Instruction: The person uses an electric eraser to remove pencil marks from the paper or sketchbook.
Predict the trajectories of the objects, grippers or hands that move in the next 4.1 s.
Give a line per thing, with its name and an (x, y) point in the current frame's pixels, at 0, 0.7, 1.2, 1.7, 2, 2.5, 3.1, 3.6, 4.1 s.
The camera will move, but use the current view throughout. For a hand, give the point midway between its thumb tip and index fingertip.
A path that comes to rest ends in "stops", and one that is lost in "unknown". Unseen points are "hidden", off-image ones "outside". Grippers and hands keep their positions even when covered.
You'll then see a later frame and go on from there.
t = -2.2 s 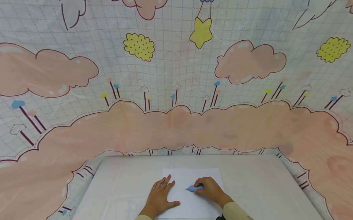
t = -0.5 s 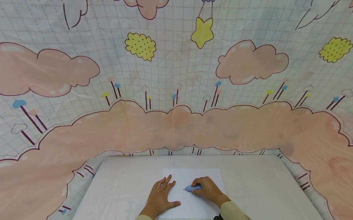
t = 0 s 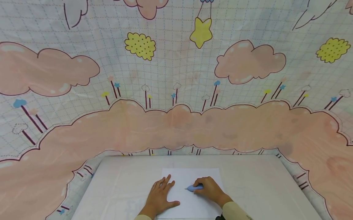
blue electric eraser: (195, 188) (197, 187) (200, 187) (212, 182) (225, 180) (243, 185) stops
right hand: (190, 189) (192, 189) (194, 188) (207, 182) (219, 180) (236, 184) (236, 187) (237, 186) (238, 184)

